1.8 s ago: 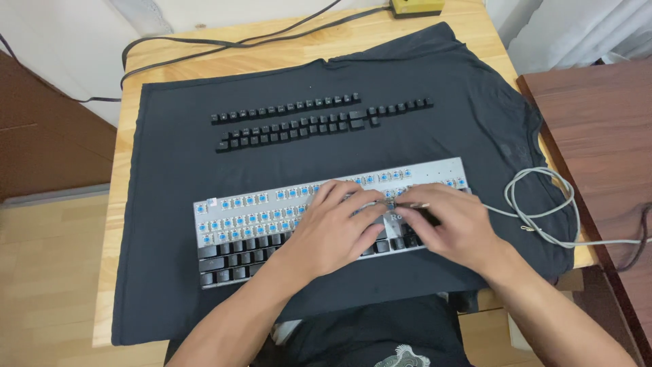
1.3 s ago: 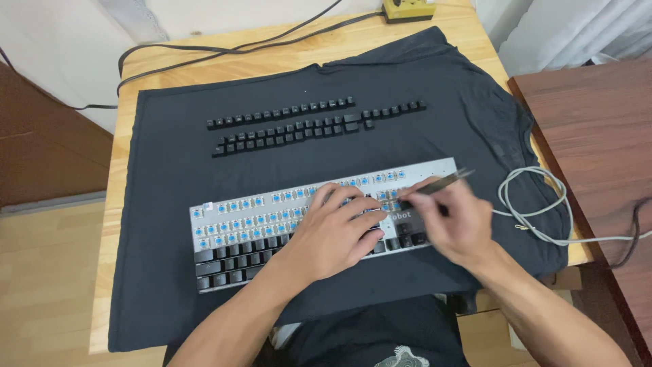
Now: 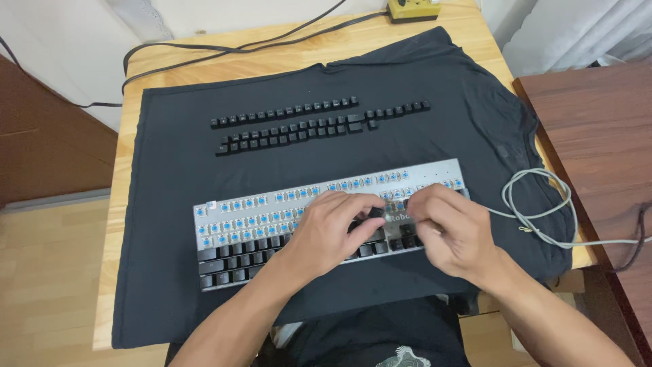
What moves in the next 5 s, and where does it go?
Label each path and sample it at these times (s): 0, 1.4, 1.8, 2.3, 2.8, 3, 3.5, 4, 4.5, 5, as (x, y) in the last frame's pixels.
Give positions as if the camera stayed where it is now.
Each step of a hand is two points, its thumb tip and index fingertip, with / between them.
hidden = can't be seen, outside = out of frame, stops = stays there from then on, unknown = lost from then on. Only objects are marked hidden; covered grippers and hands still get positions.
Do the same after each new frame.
black binder clip with metal handles: hidden (386, 121) (383, 118) (419, 135) (451, 174) (454, 172) (432, 186) (430, 208) (429, 199) (432, 199)
small black keycap: (376, 213) hidden hidden (382, 123) stops
left hand: (378, 219)/(382, 201) (369, 217)/(378, 198) (370, 219)/(378, 199) (373, 220)/(378, 204) (413, 220)/(409, 195) (410, 210)/(408, 199) (404, 213)/(404, 194) (401, 214)/(405, 194) (410, 215)/(409, 194) (413, 215)/(410, 189)
right hand: (423, 206)/(412, 227) (390, 128)/(386, 116) (388, 127)/(385, 113) (423, 148)/(401, 123) (438, 188)/(431, 156) (437, 186)/(436, 168) (414, 196)/(419, 192) (414, 202)/(406, 196) (418, 197)/(421, 199) (421, 197)/(421, 199)

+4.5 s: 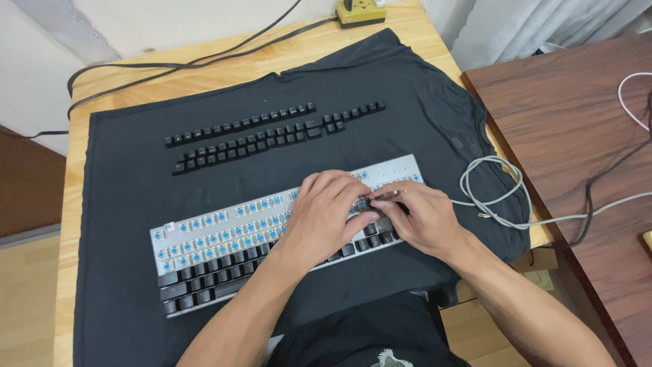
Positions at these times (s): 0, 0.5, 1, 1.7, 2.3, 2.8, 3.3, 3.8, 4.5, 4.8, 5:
black binder clip with metal handles: (385, 197) (388, 197) (396, 206) (389, 199) (385, 193) (378, 127) (352, 123) (350, 117) (399, 158) (430, 168) (429, 167)
small black keycap: (363, 205) (364, 205) (358, 204) (362, 190) (354, 182) hidden hidden hidden (347, 123) stops
left hand: (370, 215)/(367, 194) (373, 215)/(368, 189) (374, 210)/(364, 193) (362, 197)/(366, 179) (350, 191)/(352, 171) (350, 194)/(348, 175) (350, 195)/(349, 179) (350, 197)/(349, 181) (372, 213)/(375, 199) (378, 216)/(382, 206) (375, 217)/(379, 207)
right hand: (374, 196)/(377, 198) (377, 196)/(378, 198) (373, 198)/(371, 194) (406, 175)/(403, 197) (367, 186)/(358, 176) (366, 131)/(365, 122) (353, 127)/(351, 118) (350, 125)/(351, 112) (397, 167)/(382, 147) (415, 177)/(413, 171) (411, 179)/(407, 166)

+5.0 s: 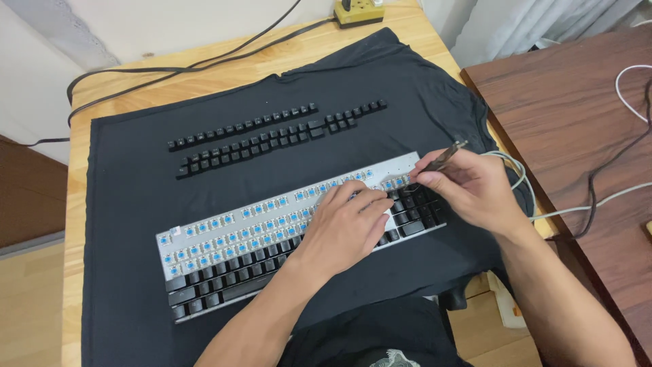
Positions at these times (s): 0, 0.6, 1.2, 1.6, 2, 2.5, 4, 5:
black binder clip with metal handles: (436, 163) (413, 180) (388, 193) (407, 187) (436, 178) (407, 200) (407, 200) (363, 117)
small black keycap: (393, 195) hidden hidden hidden (404, 192) (377, 200) (374, 185) (365, 138)
left hand: (384, 215)/(387, 205) (376, 211)/(381, 193) (374, 209)/(371, 183) (373, 209)/(372, 182) (373, 209)/(371, 182) (387, 209)/(377, 191) (366, 192)/(369, 173) (365, 200)/(370, 176)
right hand: (418, 176)/(414, 163) (394, 186)/(398, 185) (387, 193)/(389, 186) (393, 189)/(395, 193) (415, 175)/(410, 180) (387, 196)/(385, 195) (380, 190)/(376, 178) (365, 123)/(361, 111)

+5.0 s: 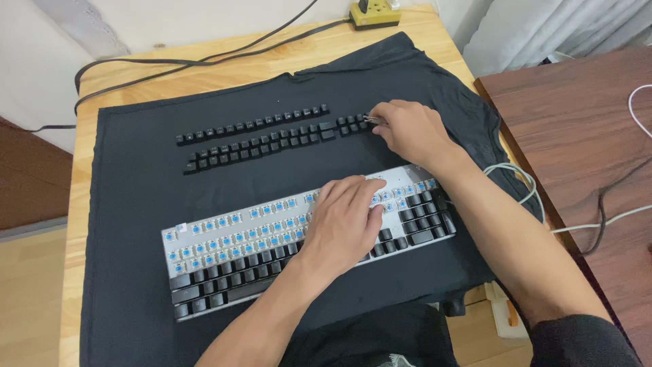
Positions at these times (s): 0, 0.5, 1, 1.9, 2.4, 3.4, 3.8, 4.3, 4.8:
black binder clip with metal handles: (377, 121) (385, 120) (446, 160) (435, 188) (429, 201) (450, 202) (452, 200) (453, 219) (445, 199)
small black keycap: (378, 143) (375, 123) stops
small black keycap: (425, 197) (425, 197) (425, 197) hidden hidden (415, 202) (417, 196) (413, 193) (415, 184)
left hand: (377, 206)/(383, 183) (373, 205)/(384, 186) (382, 212)/(388, 202) (383, 214)/(389, 206) (407, 208)/(414, 190) (423, 210)/(415, 192) (418, 205)/(420, 187) (408, 201)/(412, 183) (400, 200)/(407, 171)
right hand: (379, 127)/(375, 115) (385, 129)/(383, 109) (440, 169)/(428, 150) (421, 195)/(422, 192) (418, 199)/(415, 195) (428, 196)/(429, 195) (428, 193)/(435, 191) (423, 194)/(421, 187) (420, 187)/(416, 180)

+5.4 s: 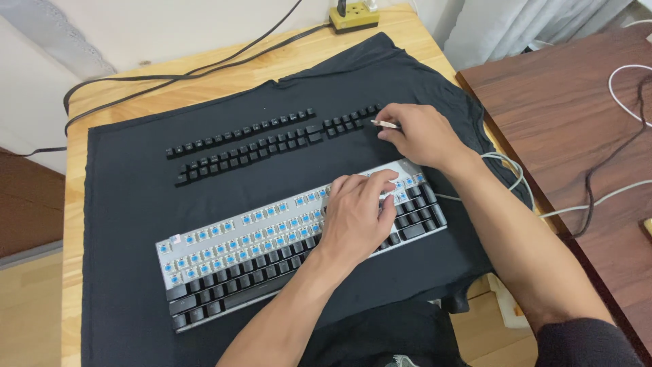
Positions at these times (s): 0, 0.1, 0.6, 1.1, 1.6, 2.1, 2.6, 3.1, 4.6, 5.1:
black binder clip with metal handles: (389, 124) (380, 123) (370, 115) (391, 115) (451, 172) (443, 168) (420, 187) (433, 184) (447, 204) (433, 189)
small black keycap: hidden hidden hidden hidden (427, 188) (423, 190) (418, 192) (414, 194) (401, 191) (400, 177)
left hand: (388, 199)/(396, 177) (387, 198)/(396, 177) (388, 198)/(395, 176) (393, 199)/(400, 183) (404, 203)/(403, 197) (403, 204)/(405, 198) (404, 204)/(404, 198) (404, 204)/(405, 198) (399, 199)/(401, 182) (389, 193)/(392, 171)
right hand: (384, 131)/(380, 121) (378, 130)/(375, 120) (371, 122)/(369, 112) (383, 128)/(384, 116) (435, 181)/(438, 177) (425, 180)/(432, 174) (412, 186)/(415, 186) (423, 182)/(420, 185) (425, 183)/(420, 198) (407, 180)/(404, 173)

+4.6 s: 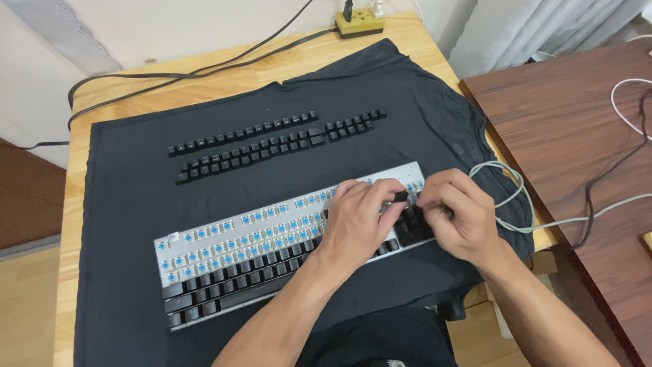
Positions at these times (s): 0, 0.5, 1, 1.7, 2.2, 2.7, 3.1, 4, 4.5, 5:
black binder clip with metal handles: (446, 211) (433, 196) (400, 125) (385, 122) (451, 178) (449, 209) (442, 203) (434, 199) (445, 196) (447, 196)
small black keycap: (400, 197) (400, 183) hidden hidden (379, 122) stops
left hand: (398, 204)/(401, 188) (389, 198)/(392, 177) (389, 203)/(394, 179) (389, 204)/(394, 179) (395, 205)/(403, 191) (412, 199)/(427, 193) (412, 200)/(427, 192) (412, 198)/(427, 191) (405, 198)/(433, 188) (411, 197)/(433, 184)
right hand: (425, 190)/(419, 204) (406, 186)/(404, 179) (394, 129)/(391, 118) (382, 127)/(378, 116) (426, 180)/(430, 167) (426, 213)/(439, 204) (423, 212)/(440, 208) (422, 205)/(439, 213) (427, 199)/(438, 203) (431, 198)/(438, 207)

